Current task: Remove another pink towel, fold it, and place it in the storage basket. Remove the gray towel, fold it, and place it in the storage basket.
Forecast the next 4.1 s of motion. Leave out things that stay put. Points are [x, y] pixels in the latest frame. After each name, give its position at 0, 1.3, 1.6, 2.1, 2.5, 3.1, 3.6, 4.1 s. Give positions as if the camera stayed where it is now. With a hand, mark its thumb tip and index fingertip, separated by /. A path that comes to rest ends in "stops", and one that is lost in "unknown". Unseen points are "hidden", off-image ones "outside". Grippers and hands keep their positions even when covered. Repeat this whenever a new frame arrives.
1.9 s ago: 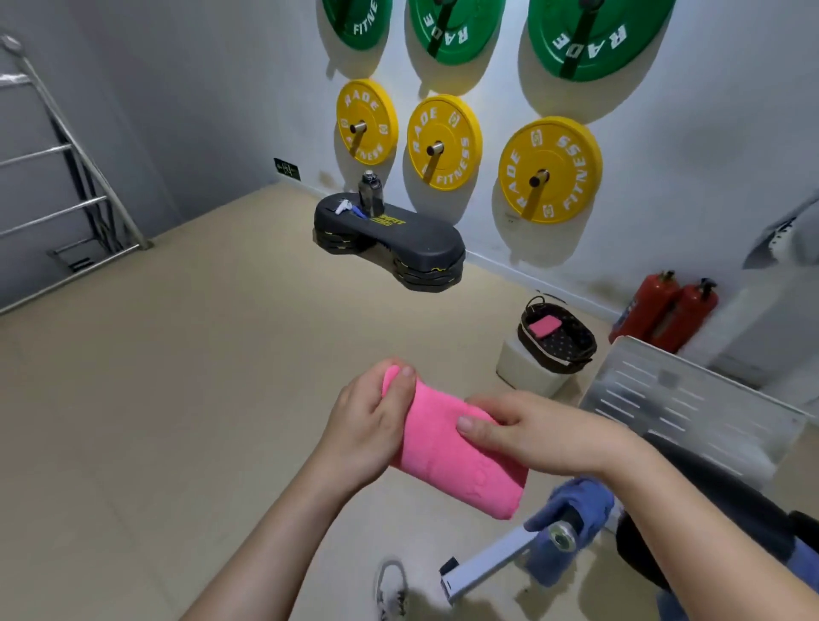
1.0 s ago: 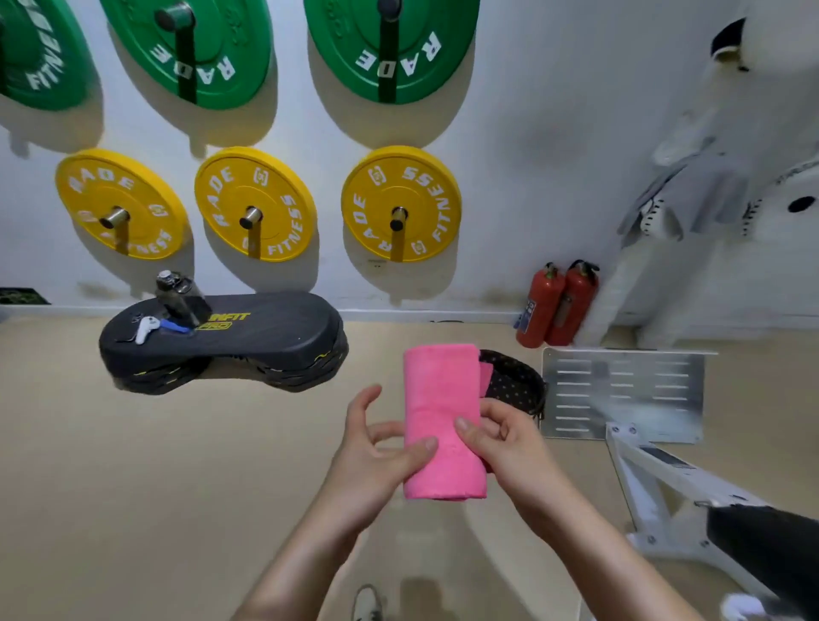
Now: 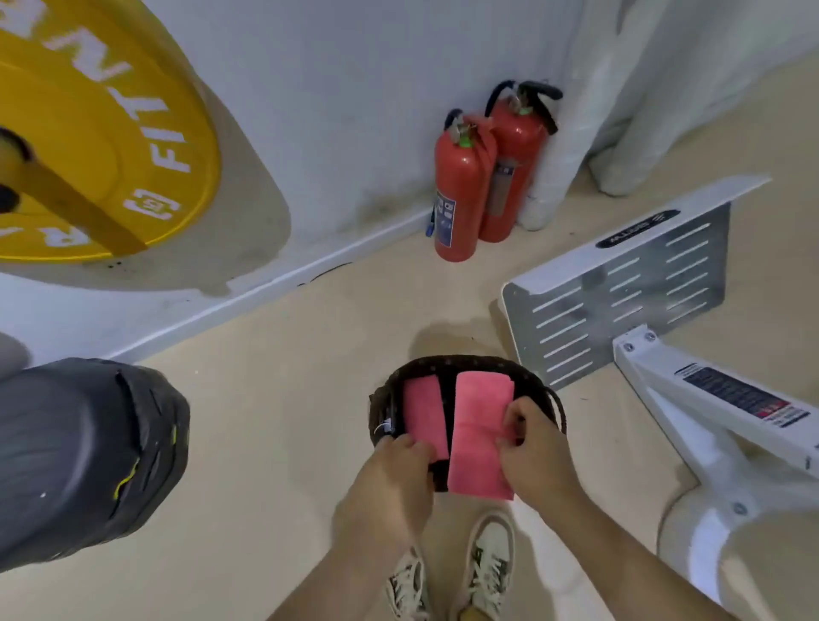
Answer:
folded pink towel: [482, 433] [461, 401] [464, 416] stops
left hand: [423, 484]/[438, 476] [449, 433]/[459, 382] [454, 421]/[460, 383] [564, 245]/[635, 232] unknown
right hand: [511, 441]/[506, 434] [451, 439]/[456, 395] [482, 428]/[478, 388] outside unknown

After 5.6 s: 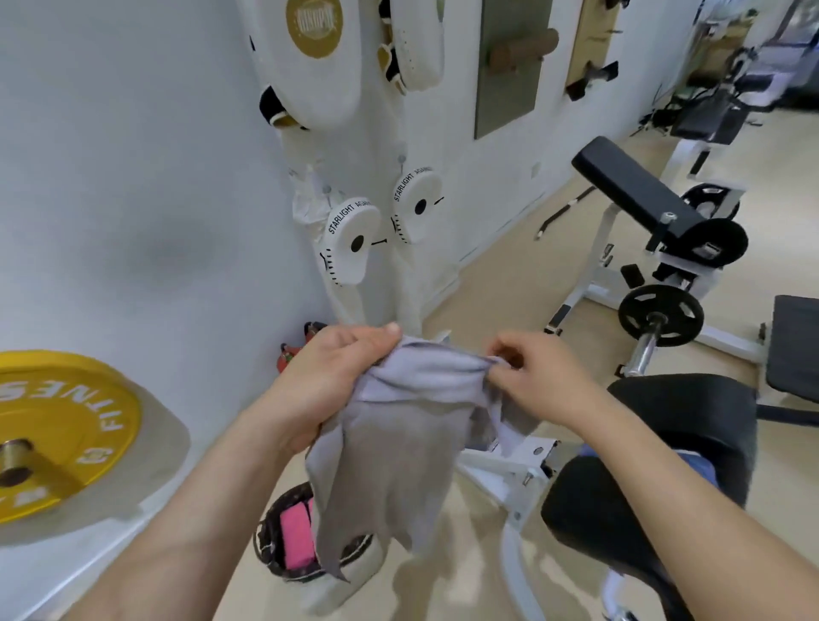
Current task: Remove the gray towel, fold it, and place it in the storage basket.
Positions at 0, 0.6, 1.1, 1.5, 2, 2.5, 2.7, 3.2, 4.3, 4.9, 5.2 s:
gray towel: [399, 442] outside outside outside outside [630, 340] [613, 386] [665, 470] [669, 473] [673, 459] [674, 457]
left hand: [405, 328]/[411, 367] outside unknown
right hand: [494, 366]/[487, 370] outside outside outside outside [773, 257]/[741, 250] [742, 327]/[719, 328] [766, 383]/[740, 391] [694, 375]/[702, 385] [723, 397]/[698, 389] [733, 432]/[703, 437]

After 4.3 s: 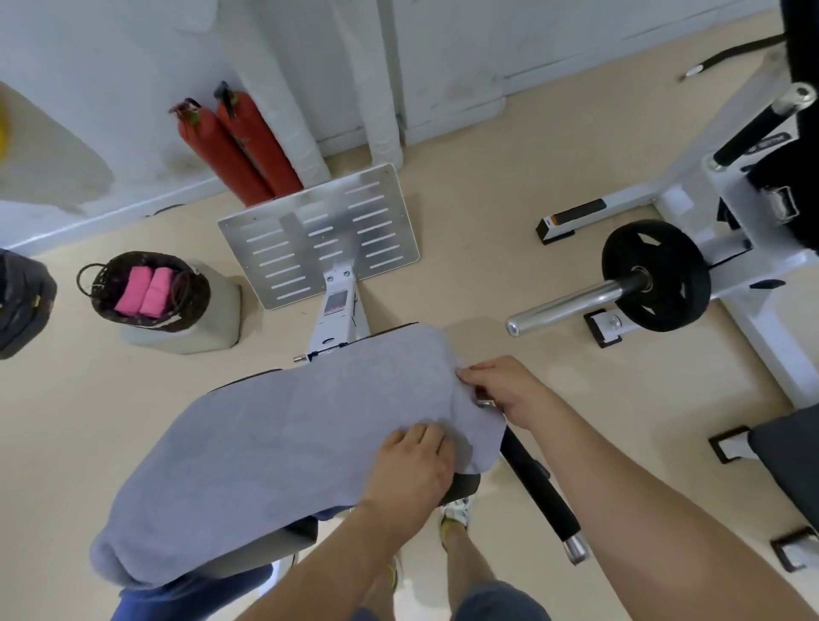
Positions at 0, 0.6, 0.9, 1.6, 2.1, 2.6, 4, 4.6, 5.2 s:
gray towel: [307, 442] [301, 436] [299, 441] [262, 465] [172, 507] [187, 512] [181, 490] [234, 485] [213, 490]
left hand: [425, 492]/[434, 467] [383, 457]/[391, 442] [149, 521]/[161, 501] [121, 500]/[128, 497] [33, 582]/[63, 566] [75, 597]/[86, 544] [38, 578]/[51, 544] [85, 501]/[96, 457] [92, 436]/[67, 367]
right hand: [452, 374]/[461, 391] [413, 421]/[403, 391] [348, 463]/[336, 440] [173, 438]/[176, 427] [116, 470]/[106, 503] [136, 459]/[137, 478] [84, 570]/[75, 547] [48, 586]/[40, 613] [138, 537]/[121, 537]

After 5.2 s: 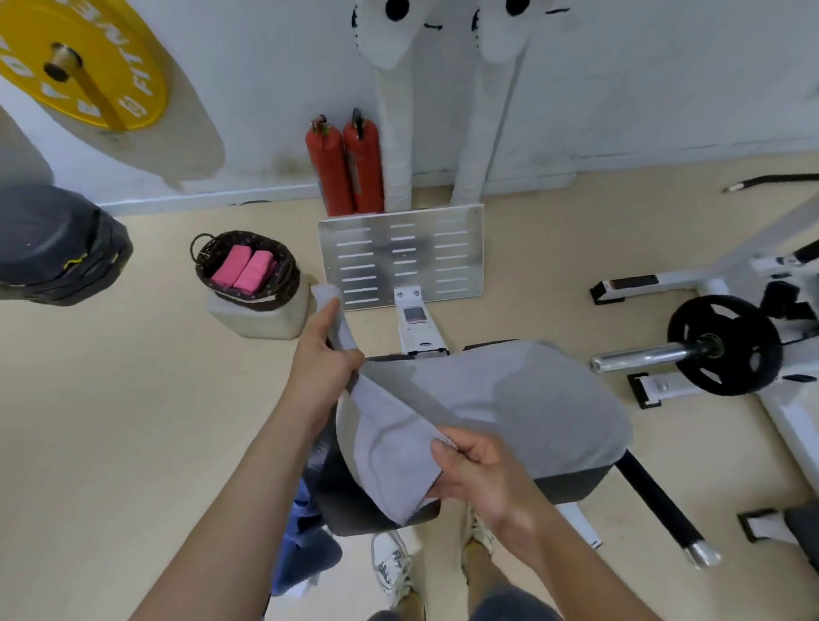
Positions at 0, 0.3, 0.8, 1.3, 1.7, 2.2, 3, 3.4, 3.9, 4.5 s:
gray towel: [473, 416] [534, 410] [527, 400] [544, 415] [554, 415] [558, 424] [604, 381] [673, 409] [537, 453] [549, 432]
left hand: [351, 356]/[334, 296] [501, 325]/[512, 281] [598, 467]/[595, 452] [556, 339]/[537, 345] [544, 320]/[548, 328] [572, 350]/[586, 357] [585, 302]/[567, 302] [600, 383]/[593, 387] [451, 405]/[446, 396] [588, 367]/[579, 361]
right hand: [427, 437]/[406, 436] [579, 422]/[558, 413] [624, 433]/[644, 452] [623, 441]/[620, 433] [628, 454]/[627, 450] [645, 457]/[644, 458] [680, 373]/[672, 351] [810, 410]/[797, 421] [610, 364]/[604, 362] [590, 358]/[586, 349]

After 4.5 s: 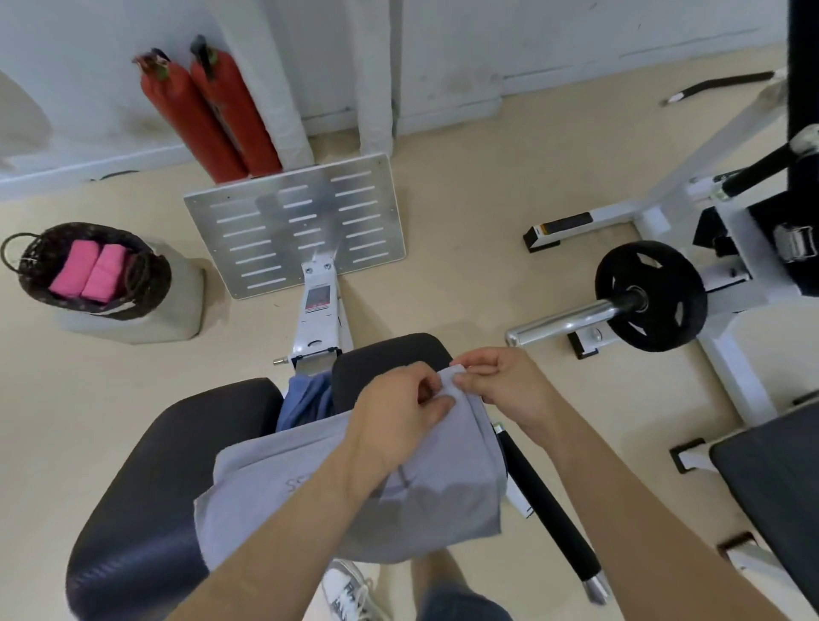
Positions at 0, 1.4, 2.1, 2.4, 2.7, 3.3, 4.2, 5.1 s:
gray towel: [397, 493] [397, 503] [383, 502] [370, 516] [314, 515] [229, 287] [360, 513] [383, 500]
left hand: [448, 394]/[438, 386] [452, 394]/[453, 397] [289, 483]/[281, 481] [197, 503]/[185, 519] [24, 465]/[7, 485] outside outside [231, 467]/[253, 481]
right hand: [454, 379]/[450, 366] [463, 391]/[451, 371] [494, 374]/[472, 373] [535, 343]/[523, 355] [585, 305]/[573, 313] [509, 174]/[501, 164] [537, 547]/[535, 558] [510, 404]/[501, 405]

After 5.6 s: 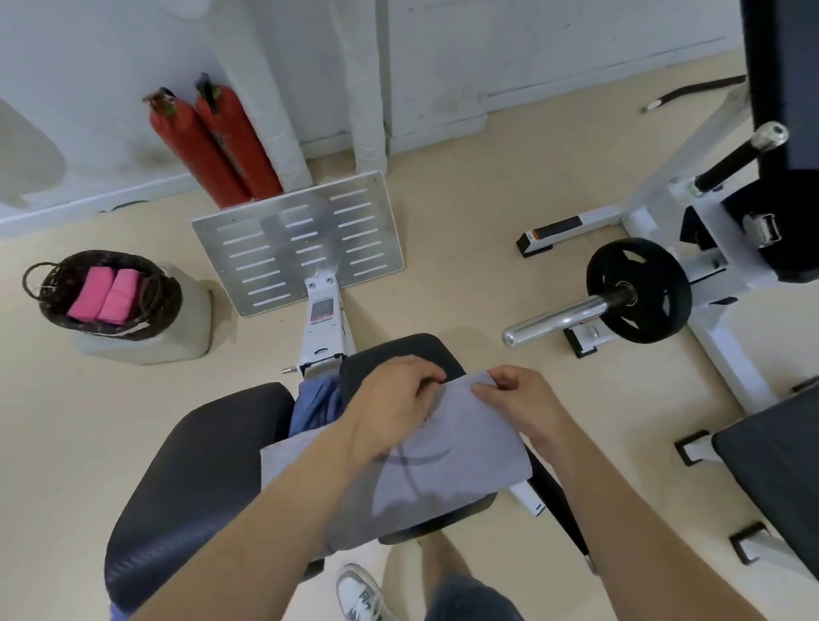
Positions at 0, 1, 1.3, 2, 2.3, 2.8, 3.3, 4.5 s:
gray towel: [409, 467] [411, 470] [406, 455] [311, 179] [397, 408] [412, 416] [414, 464] [410, 426]
left hand: [429, 382]/[442, 379] [480, 394]/[483, 367] [435, 349]/[441, 348] [222, 266]/[240, 225] [345, 505]/[372, 485] [418, 496]/[419, 453] [433, 573]/[449, 540] [375, 390]/[361, 397]
right hand: [475, 387]/[473, 388] [472, 389]/[493, 363] [484, 442]/[483, 439] [425, 247]/[390, 232] [477, 457]/[454, 451] [487, 493]/[462, 477] [462, 519]/[445, 487] [412, 356]/[426, 369]

